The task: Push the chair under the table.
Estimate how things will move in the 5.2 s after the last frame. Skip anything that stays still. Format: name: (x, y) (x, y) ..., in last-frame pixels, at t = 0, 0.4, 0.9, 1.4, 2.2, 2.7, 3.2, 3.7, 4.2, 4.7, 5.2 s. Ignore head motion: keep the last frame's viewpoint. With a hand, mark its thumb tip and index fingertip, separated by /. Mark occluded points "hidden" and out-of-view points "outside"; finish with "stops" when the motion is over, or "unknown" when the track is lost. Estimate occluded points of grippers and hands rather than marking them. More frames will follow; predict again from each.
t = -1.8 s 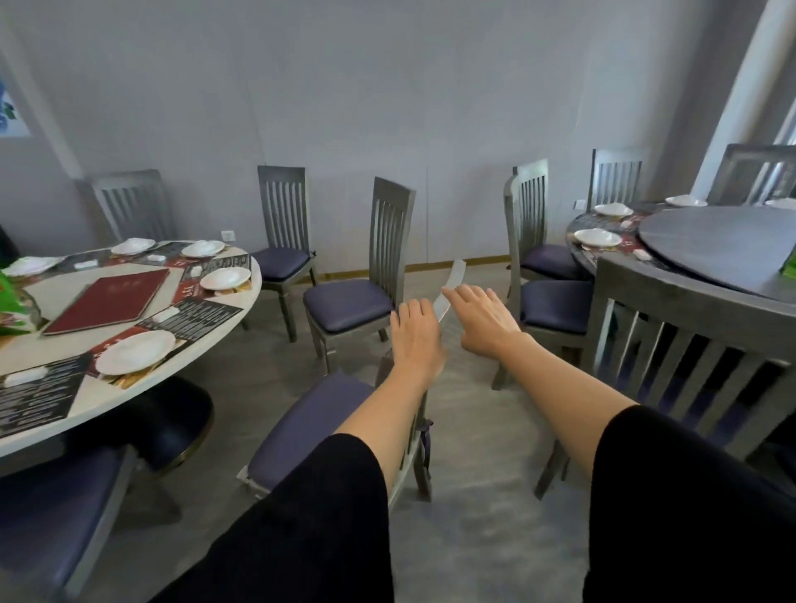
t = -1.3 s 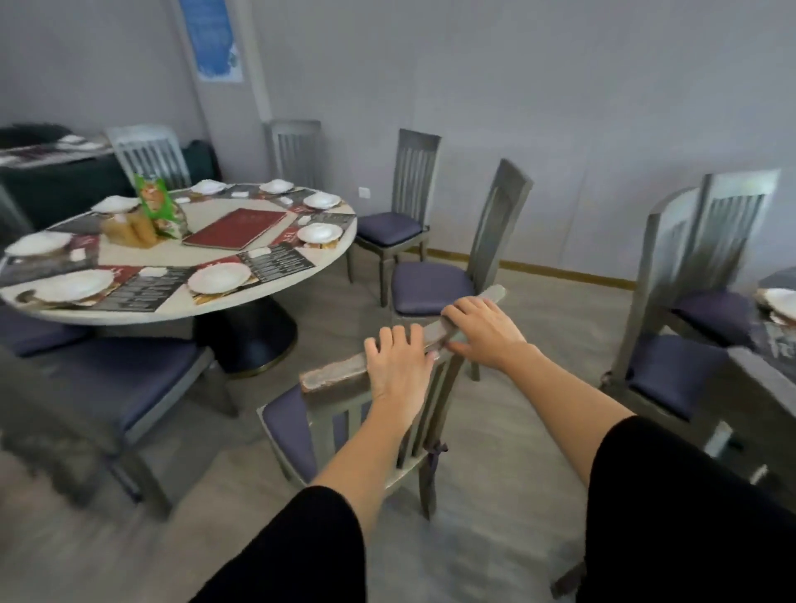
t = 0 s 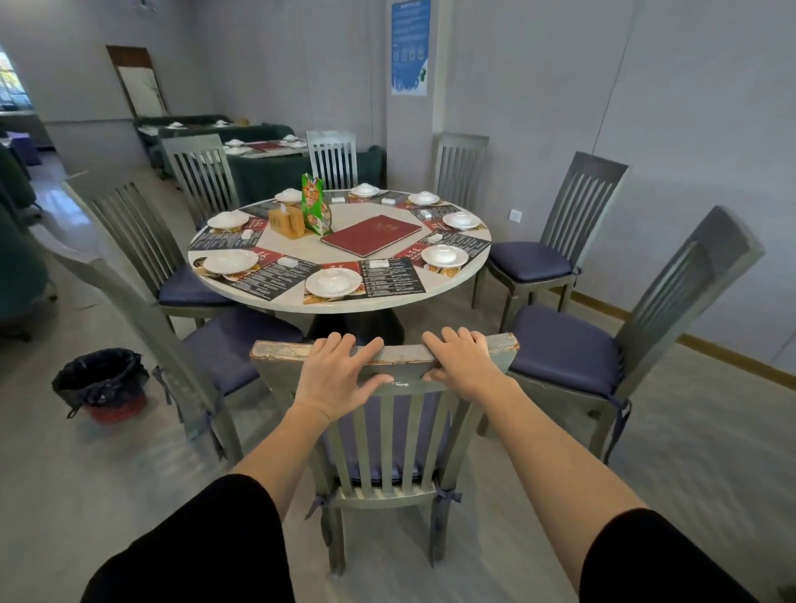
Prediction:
gray slat-back chair with purple cushion: (388, 441) (384, 387) (386, 369) (386, 370) (384, 373) (425, 363) stops
left hand: (389, 374)/(372, 347) (393, 320)/(372, 301) (389, 280)/(358, 289) (390, 274)/(358, 286) (385, 276)/(357, 284) (415, 324)/(408, 297) (612, 327)/(607, 293) (724, 253)/(711, 227) (713, 202)/(708, 184) (648, 194)/(640, 182) (688, 214)/(675, 202)
right hand: (422, 372)/(424, 340) (415, 319)/(417, 295) (416, 294)/(416, 273) (418, 292)/(418, 270) (408, 289)/(417, 272) (440, 327)/(432, 290) (645, 325)/(643, 287) (781, 257)/(773, 219) (773, 219)/(749, 193) (689, 191)/(672, 176) (680, 214)/(665, 198)

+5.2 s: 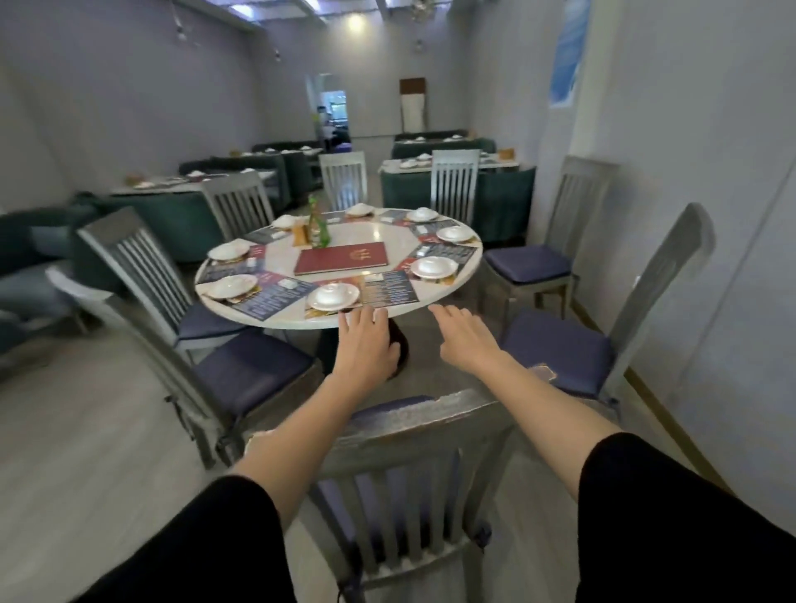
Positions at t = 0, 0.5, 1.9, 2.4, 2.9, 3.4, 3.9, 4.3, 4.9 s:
gray slat-back chair with purple cushion: (398, 491) (415, 522) (374, 381) (375, 372) (373, 378) (368, 381) (409, 372) stops
left hand: (395, 342)/(383, 313) (419, 423)/(394, 419) (363, 297)/(352, 293) (366, 288)/(355, 286) (367, 288)/(355, 286) (359, 291)/(346, 287) (491, 349)/(483, 311) (693, 337)/(686, 298) (752, 267)/(749, 230)
right hand: (448, 344)/(434, 305) (430, 409)/(434, 409) (372, 307)/(383, 288) (373, 297)/(382, 278) (373, 298)/(384, 276) (367, 301)/(377, 277) (529, 348)/(537, 307) (726, 350)/(745, 301) (764, 274)/(774, 237)

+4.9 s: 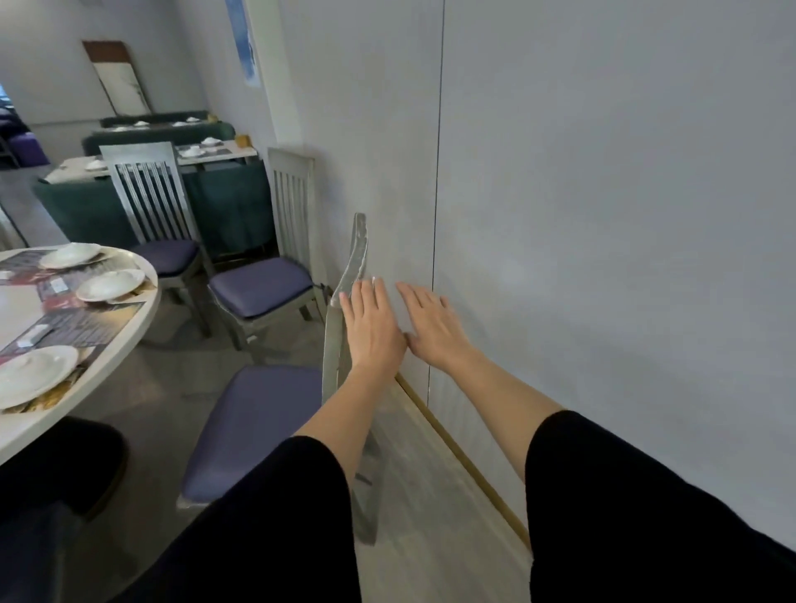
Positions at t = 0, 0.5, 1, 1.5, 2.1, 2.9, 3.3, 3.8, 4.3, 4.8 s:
gray slat-back chair with purple cushion: (292, 410) (292, 410) (312, 401) (271, 418) (262, 394) (237, 393) (224, 391) (223, 383) (213, 380) (215, 378)
left hand: (389, 328)/(371, 277) (369, 266)/(348, 245) (365, 264)/(346, 262) (283, 299)/(255, 288) (271, 284)/(245, 276) (238, 274)/(214, 277) (222, 263)/(197, 266) (228, 261)/(201, 262) (207, 252)/(182, 261) (217, 254)/(198, 261)
right hand: (405, 331)/(402, 280) (365, 261)/(352, 223) (357, 267)/(344, 247) (292, 303)/(283, 276) (278, 287)/(267, 262) (248, 277)/(238, 256) (231, 269)/(221, 248) (237, 249)/(222, 241) (217, 243)/(211, 238) (226, 246)/(221, 239)

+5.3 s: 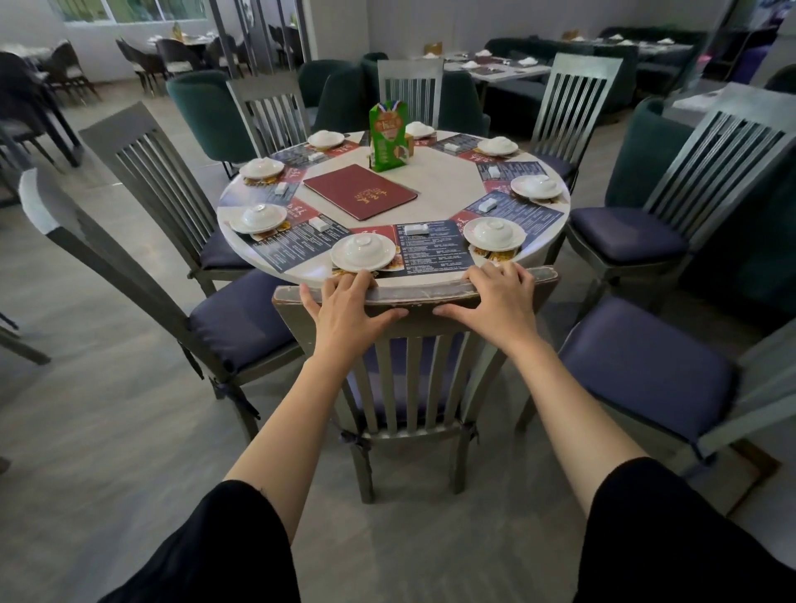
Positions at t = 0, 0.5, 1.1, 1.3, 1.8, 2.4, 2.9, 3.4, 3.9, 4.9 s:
gray slat-back chair with purple cushion: (410, 375) (410, 375) (441, 347) stops
gray slat-back chair with purple cushion: (690, 379) (690, 379) (690, 379) (690, 379) (690, 379) (703, 380) (656, 350) (647, 339) (654, 331) (631, 290)
left hand: (404, 303)/(373, 287) (402, 307)/(380, 282) (599, 296)/(601, 260) (724, 293)/(730, 250) outside outside (780, 261)/outside outside/(773, 250) outside/(769, 245) (761, 212)/(725, 214)
right hand: (434, 303)/(466, 286) (436, 305)/(465, 283) (628, 298)/(636, 273) (795, 302)/outside outside outside outside outside outside (739, 223)/(729, 203)

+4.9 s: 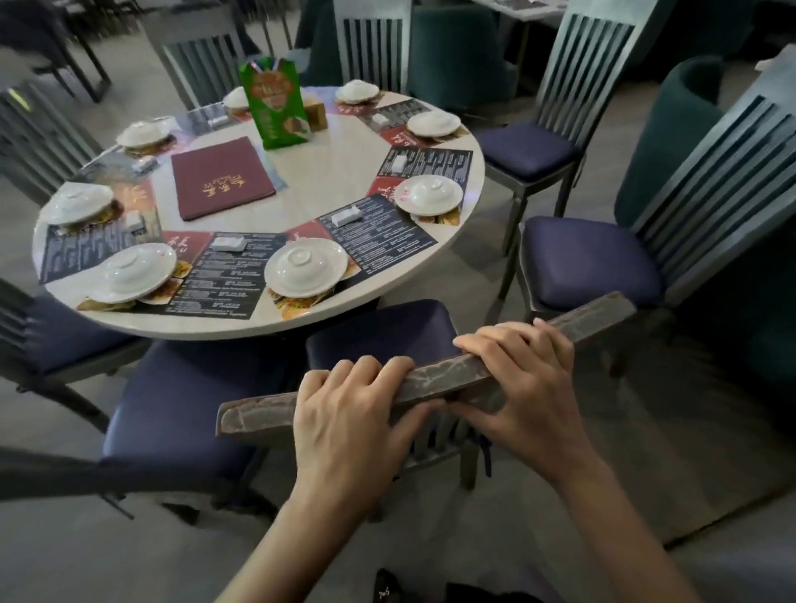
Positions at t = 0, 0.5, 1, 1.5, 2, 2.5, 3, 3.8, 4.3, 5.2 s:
gray slat-back chair with purple cushion: (417, 398) (417, 397) (428, 381) (429, 374) (432, 376) (443, 357) stops
gray slat-back chair with purple cushion: (628, 255) (628, 255) (628, 255) (628, 255) (628, 255) (628, 255) (628, 255) (628, 255) (631, 253) (596, 268)
left hand: (439, 398)/(413, 372) (484, 365)/(445, 347) (515, 326)/(468, 317) (526, 303)/(471, 313) (511, 316)/(482, 289) (730, 268)/(740, 212) (750, 192)/(743, 141) outside outside outside
right hand: (435, 393)/(459, 341) (491, 363)/(489, 317) (511, 327)/(512, 284) (525, 306)/(519, 268) (549, 304)/(544, 258) (714, 237)/(736, 196) outside outside outside outside

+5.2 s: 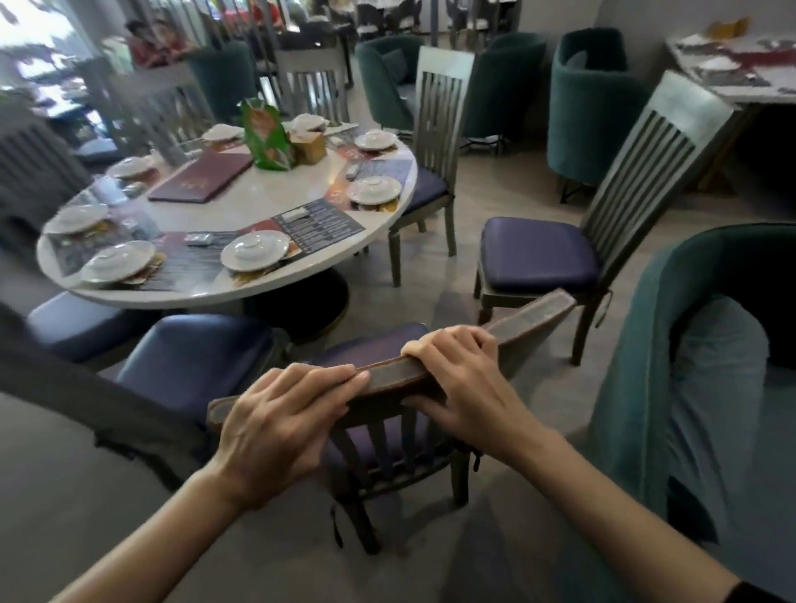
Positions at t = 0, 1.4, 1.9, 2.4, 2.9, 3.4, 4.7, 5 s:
gray slat-back chair with purple cushion: (398, 416) (390, 391) (390, 355) (388, 345) (387, 341) (388, 328) hidden hidden
left hand: (342, 404)/(362, 371) (364, 335)/(355, 316) (397, 261)/(390, 247) (419, 237)/(410, 224) (436, 223)/(415, 207) (442, 213)/(419, 200) (638, 143)/(634, 118) (723, 109)/(710, 81)
right hand: (401, 399)/(405, 351) (401, 340)/(398, 305) (422, 263)/(417, 238) (438, 234)/(437, 212) (443, 227)/(436, 196) (445, 219)/(439, 189) (667, 118)/(676, 91) (743, 87)/(736, 66)

